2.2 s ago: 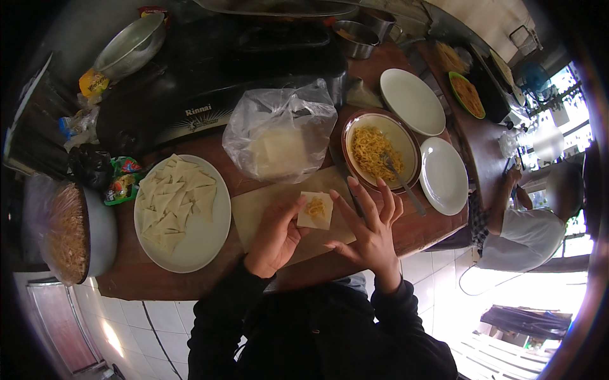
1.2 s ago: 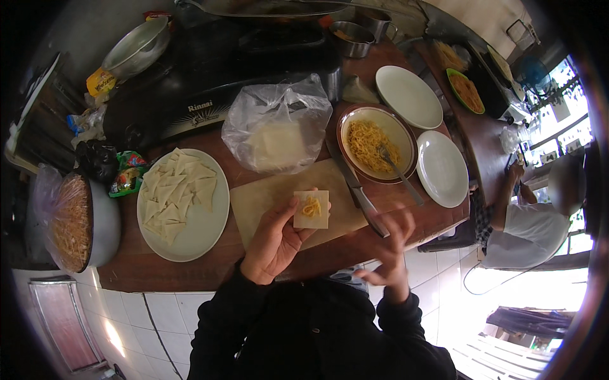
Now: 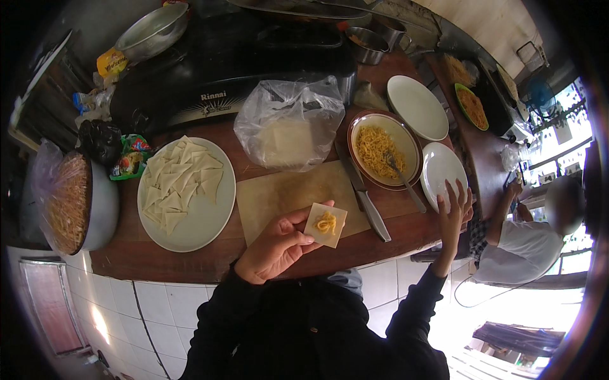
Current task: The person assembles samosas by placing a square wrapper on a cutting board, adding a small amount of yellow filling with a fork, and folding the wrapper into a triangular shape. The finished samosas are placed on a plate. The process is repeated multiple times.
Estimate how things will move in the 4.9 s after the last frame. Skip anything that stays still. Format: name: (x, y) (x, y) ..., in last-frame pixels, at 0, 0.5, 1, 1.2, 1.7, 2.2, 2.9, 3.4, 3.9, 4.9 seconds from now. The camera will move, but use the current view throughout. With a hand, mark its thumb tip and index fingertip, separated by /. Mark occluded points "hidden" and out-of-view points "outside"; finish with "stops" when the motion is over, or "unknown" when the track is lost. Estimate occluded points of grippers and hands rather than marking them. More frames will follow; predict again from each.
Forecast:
square wrapper with yellow filling (samosa): (325, 225) (333, 233) (333, 238) (333, 238) (331, 236) (324, 218) (330, 224) (332, 232) (336, 228) (324, 229)
left hand: (313, 239)/(326, 206) (319, 244)/(337, 215) (317, 246)/(336, 220) (317, 246)/(337, 216) (312, 243)/(331, 216) (310, 230)/(326, 197) (308, 216)/(327, 205) (308, 224)/(319, 215) (314, 235)/(318, 216) (315, 241)/(309, 215)
right hand: (434, 197)/(446, 182) (353, 273)/(353, 219) (351, 276)/(348, 221) (367, 284)/(363, 232) (350, 271)/(349, 221) (351, 284)/(350, 249) (331, 242)/(324, 235) (326, 253)/(331, 248) (338, 234)/(350, 227) (328, 231)/(338, 224)

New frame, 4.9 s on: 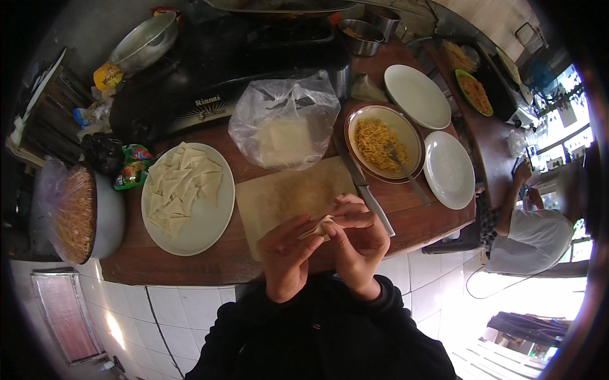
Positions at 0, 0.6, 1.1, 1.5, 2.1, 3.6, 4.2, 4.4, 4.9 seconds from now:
square wrapper with yellow filling (samosa): (321, 228) (328, 239) (318, 241) (328, 251) (323, 249) (321, 241) (312, 243) (312, 244) (308, 241)
left hand: (313, 240)/(305, 214) (303, 249)/(293, 225) (304, 251)/(303, 215) (321, 260)/(325, 246) (319, 258)/(325, 245) (303, 239)/(309, 226) (301, 239)/(304, 230) (301, 241)/(304, 232) (296, 229)/(295, 218)
right hand: (325, 229)/(335, 222) (320, 250)/(326, 234) (321, 255)/(329, 244) (321, 260)/(329, 249) (328, 260)/(334, 246) (323, 251)/(324, 236) (318, 254)/(317, 247) (317, 255)/(317, 247) (315, 251)/(312, 244)

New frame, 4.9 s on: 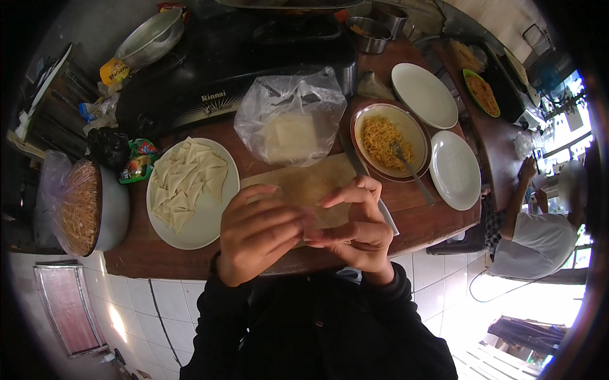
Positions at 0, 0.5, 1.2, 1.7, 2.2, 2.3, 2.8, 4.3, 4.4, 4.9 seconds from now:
square wrapper with yellow filling (samosa): (310, 237) (314, 221) (313, 226) (315, 228) (327, 223) (327, 223) (326, 241) (324, 235) stops
left hand: (299, 225)/(298, 214) (297, 218)/(317, 221) (308, 232)/(317, 219) (308, 230)/(312, 218) (317, 224)/(321, 214) (318, 225)/(322, 215) (319, 241)/(325, 230) (312, 235)/(317, 224) stops
right hand: (317, 248)/(314, 240) (312, 246)/(319, 228) (321, 244)/(316, 237) (325, 244)/(317, 241) (323, 243)/(321, 232) (323, 242)/(320, 233) (326, 255)/(325, 247) (321, 248)/(315, 247) (321, 248)/(315, 248) (326, 254)/(321, 247)

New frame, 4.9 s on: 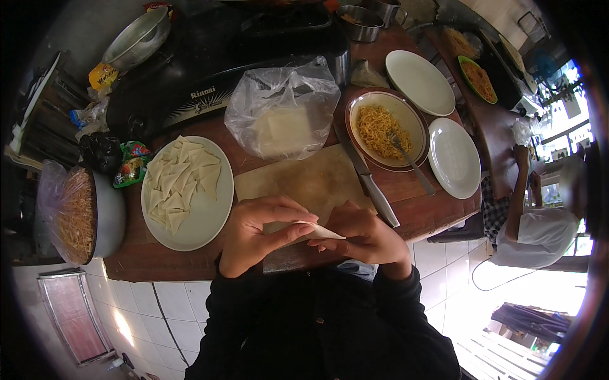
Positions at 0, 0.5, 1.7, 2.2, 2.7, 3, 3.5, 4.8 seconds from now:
square wrapper with yellow filling (samosa): (322, 233) (323, 229) (314, 218) (317, 229) (316, 225) (315, 226) (315, 220) (294, 231)
left hand: (307, 228)/(313, 218) (314, 238)/(318, 217) (301, 224)/(308, 214) (291, 208)/(293, 183) (311, 219)/(326, 210) (312, 224)/(326, 213) (309, 214)/(321, 204) (303, 234)/(312, 218)
right hand: (325, 250)/(320, 243) (329, 252)/(324, 254) (326, 239)/(317, 245) (330, 245)/(316, 257) (318, 242)/(309, 233) (318, 242)/(309, 235) (310, 237)/(301, 230) (324, 238)/(319, 239)

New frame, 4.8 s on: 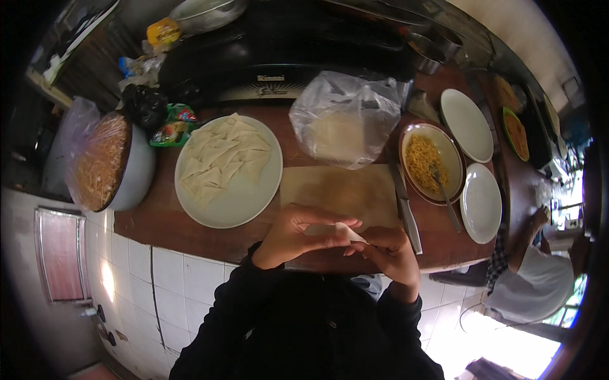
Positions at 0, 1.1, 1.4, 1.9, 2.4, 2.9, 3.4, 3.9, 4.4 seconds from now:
square wrapper with yellow filling (samosa): (348, 234) (195, 173) (195, 171) (197, 165) (196, 150) stops
left hand: (343, 239)/(354, 226) (200, 183)/(201, 188) (194, 171)/(192, 174) (200, 171)/(195, 179) (196, 162)/(190, 171) (196, 163)/(190, 174) (327, 198)/(320, 195) (338, 206)/(332, 199) (356, 165)/(352, 145)
right hand: (357, 248)/(352, 247) (359, 234)/(354, 232) (361, 233)/(355, 234) (361, 238)/(354, 238) (395, 234)/(390, 224) (348, 108)/(347, 108) (350, 137)/(347, 126) (351, 128)/(352, 119) (407, 189)/(408, 180)

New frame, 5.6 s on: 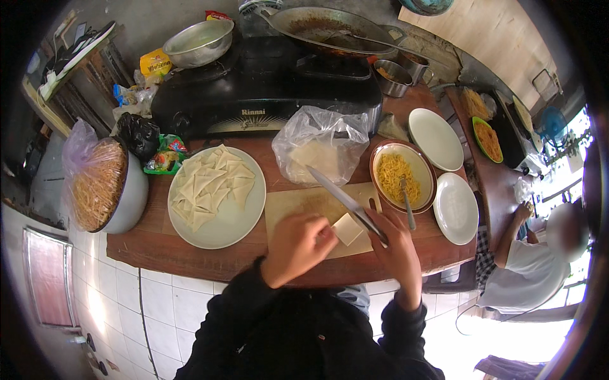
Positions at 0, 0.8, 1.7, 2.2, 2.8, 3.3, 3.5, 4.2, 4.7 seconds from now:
plain square wrapper: (347, 229) (345, 235) (341, 223) (341, 215) (345, 217) (345, 214) (343, 213) (344, 217) (343, 211)
steel kitchen knife: (348, 202) (312, 149) stops
metal fork: (407, 202) (407, 202) (437, 184) (422, 203) (443, 187) (427, 173) (428, 176) stops
left hand: (331, 232)/(323, 229) (345, 230)/(347, 216) (337, 212)/(341, 210) (333, 215)/(338, 205) (334, 217)/(340, 205) (333, 212)/(335, 191) (332, 213)/(336, 193) (339, 225)/(344, 194) (339, 222)/(346, 197)
right hand: (376, 231)/(370, 209) (349, 184)/(352, 165) (447, 188)/(443, 186) (442, 216)/(437, 213) (466, 198)/(459, 196) (441, 186)/(437, 182) (446, 189)/(441, 185) (443, 188)/(438, 185) (454, 193)/(445, 188)

